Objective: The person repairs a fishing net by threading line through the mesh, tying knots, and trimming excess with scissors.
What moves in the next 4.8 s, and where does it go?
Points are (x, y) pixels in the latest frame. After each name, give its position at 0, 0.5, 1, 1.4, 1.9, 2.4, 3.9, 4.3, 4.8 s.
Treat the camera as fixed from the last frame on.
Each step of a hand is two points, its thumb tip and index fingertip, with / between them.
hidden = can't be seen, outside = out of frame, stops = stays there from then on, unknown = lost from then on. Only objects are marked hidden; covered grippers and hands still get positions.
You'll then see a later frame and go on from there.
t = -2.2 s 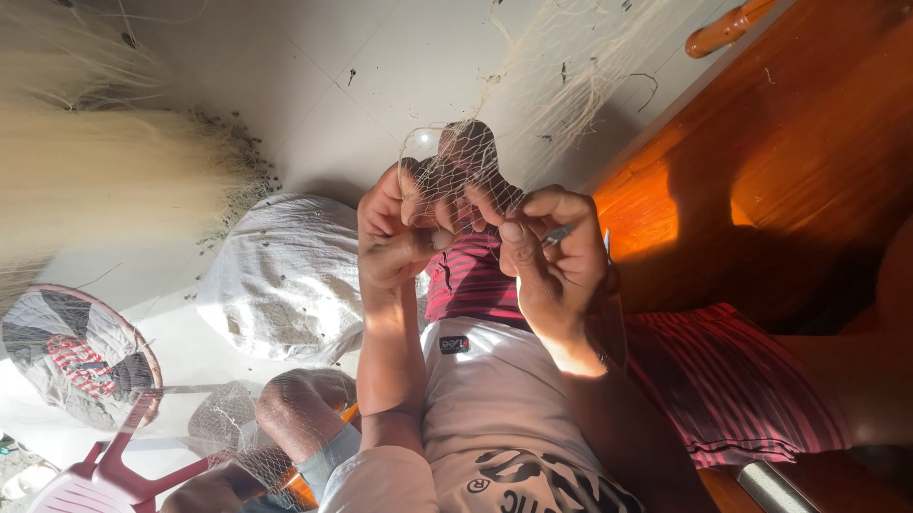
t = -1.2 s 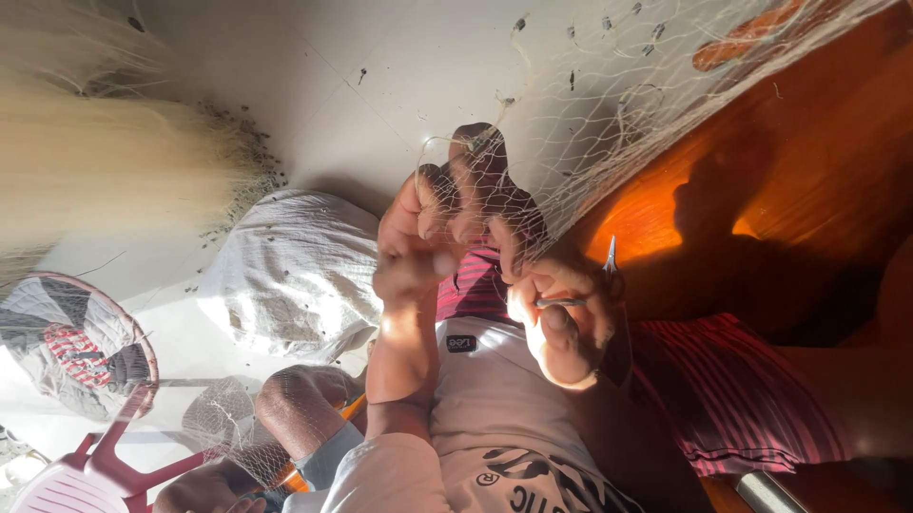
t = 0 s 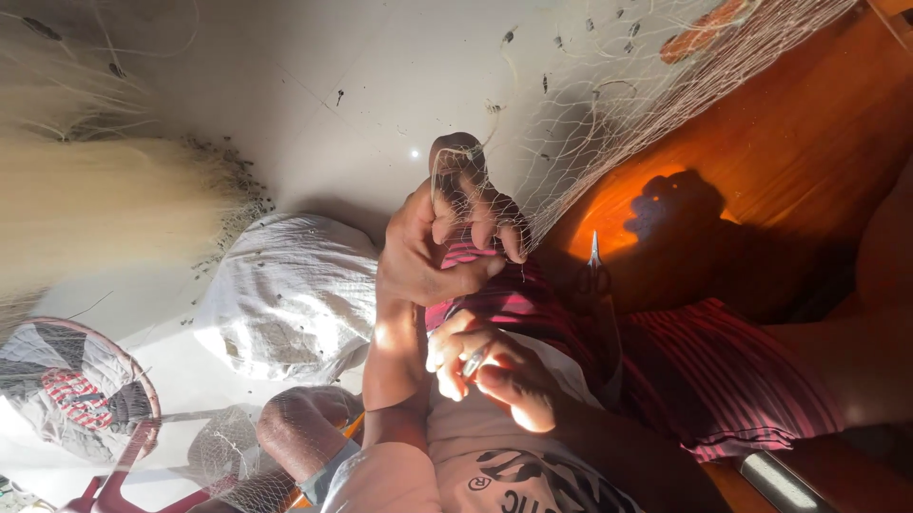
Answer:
translucent fishing net with small weights: (578, 150) (585, 145) (593, 151) (605, 156) (604, 140) (578, 137) (506, 115) (494, 113) (504, 100)
slim netting needle: (476, 359) (509, 305) (545, 247) (535, 261) (521, 274) (541, 282) hidden hidden hidden
left hand: (494, 265)/(437, 240) (501, 245)/(445, 238) (518, 246)/(456, 249) (524, 256)/(467, 253) (508, 251)/(445, 244) (488, 241)/(421, 235) (464, 190)/(398, 192) (485, 193)/(414, 209) (482, 198)/(425, 200)
right hand: (484, 376)/(456, 389) (593, 280)/(585, 238) (576, 247)/(549, 235) (529, 263)/(515, 272) (487, 294)/(489, 301) (557, 289)/(552, 276) (498, 211)/(492, 206) (505, 260)/(501, 248) (577, 280)/(583, 265)

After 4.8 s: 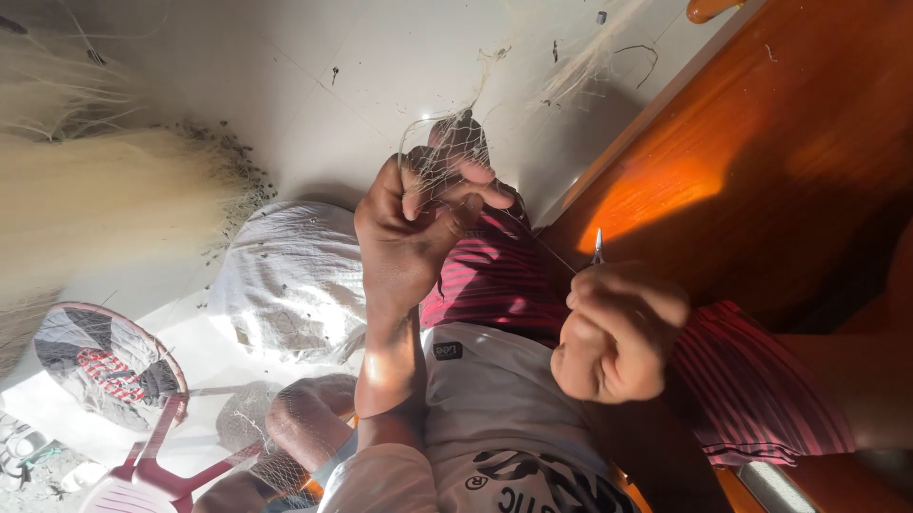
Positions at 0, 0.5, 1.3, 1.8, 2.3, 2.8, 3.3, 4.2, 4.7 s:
translucent fishing net with small weights: (499, 107) (534, 128) (504, 112) (527, 125) (518, 139) (523, 139) (528, 142) (511, 125) (509, 73)
slim netting needle: hidden hidden (552, 276) hidden hidden hidden (536, 257) (556, 295) (554, 297)
left hand: (477, 211)/(416, 216) (479, 214)/(416, 211) (465, 184)/(417, 206) (496, 229)/(427, 227) (466, 241)/(404, 232) (467, 245)/(403, 250) (462, 242)/(416, 235) (466, 215)/(419, 210) (427, 186)/(387, 197)
right hand: (577, 300)/(582, 289) (529, 255)/(530, 242) (520, 260)/(512, 249) (537, 279)/(528, 271) (494, 302)/(483, 293) (488, 233)/(487, 236) (503, 243)/(498, 241) (579, 256)/(572, 254) (558, 288)/(546, 249)

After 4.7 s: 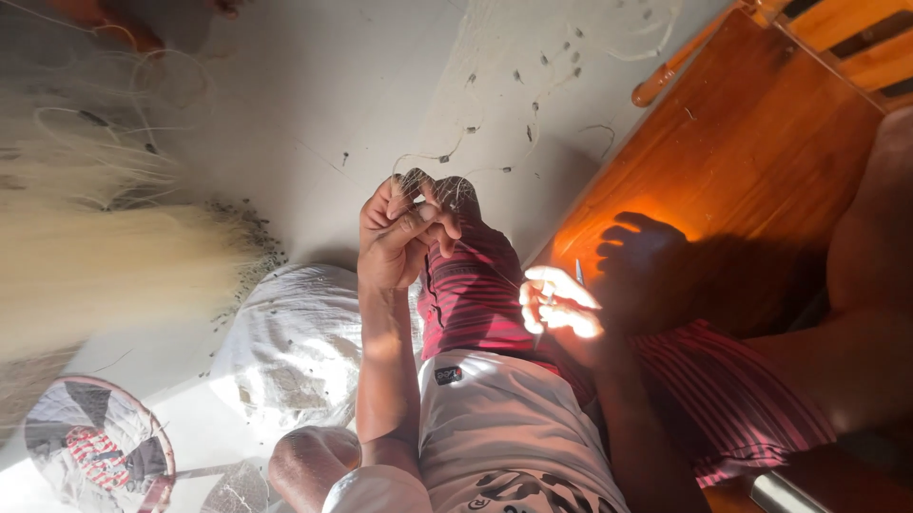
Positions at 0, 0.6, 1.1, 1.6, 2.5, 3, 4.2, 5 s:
translucent fishing net with small weights: (492, 114) (524, 37) outside outside outside outside (482, 49) (456, 87)
slim netting needle: (544, 311) (534, 313) (475, 272) (436, 226) (464, 229) (473, 249) hidden (488, 243)
left hand: (427, 206)/(394, 216) (441, 224)/(391, 232) (417, 205)/(369, 213) (390, 177)/(339, 195) (392, 183)/(343, 185) (420, 192)/(373, 194) (414, 211)/(365, 218) (411, 226)/(368, 233)
right hand: (546, 302)/(533, 268) (527, 253)/(513, 254) (454, 201)/(441, 207) (396, 168)/(400, 171) (439, 179)/(432, 173) (439, 195)/(439, 197) (471, 252)/(466, 253) (491, 264)/(484, 267)

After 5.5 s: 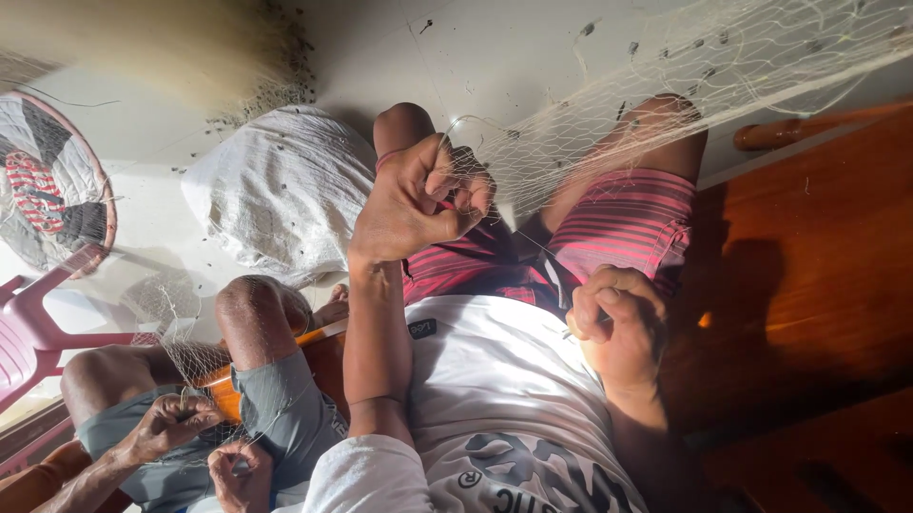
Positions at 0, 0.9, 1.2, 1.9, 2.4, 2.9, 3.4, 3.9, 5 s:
translucent fishing net with small weights: (628, 107) (616, 130) (613, 131) (600, 113) (593, 106) (595, 90) (594, 98) (602, 147) (560, 88)
slim netting needle: (573, 328) hidden hidden (546, 267) (595, 299) hidden hidden hidden hidden
left hand: (486, 222)/(439, 205) (495, 232)/(448, 212) (495, 231)/(451, 212) (467, 197)/(412, 196) (457, 221)/(388, 216) (440, 199)/(375, 210) (478, 214)/(394, 202) (469, 241)/(410, 215) (438, 195)/(389, 202)
right hand: (603, 288)/(588, 295) (487, 267)/(474, 269) (483, 267)/(476, 274) (554, 292)/(540, 294) (687, 247)/(675, 256) (616, 276)/(610, 281) (477, 290)/(468, 295) (464, 267)/(450, 265) (543, 261)/(521, 256)

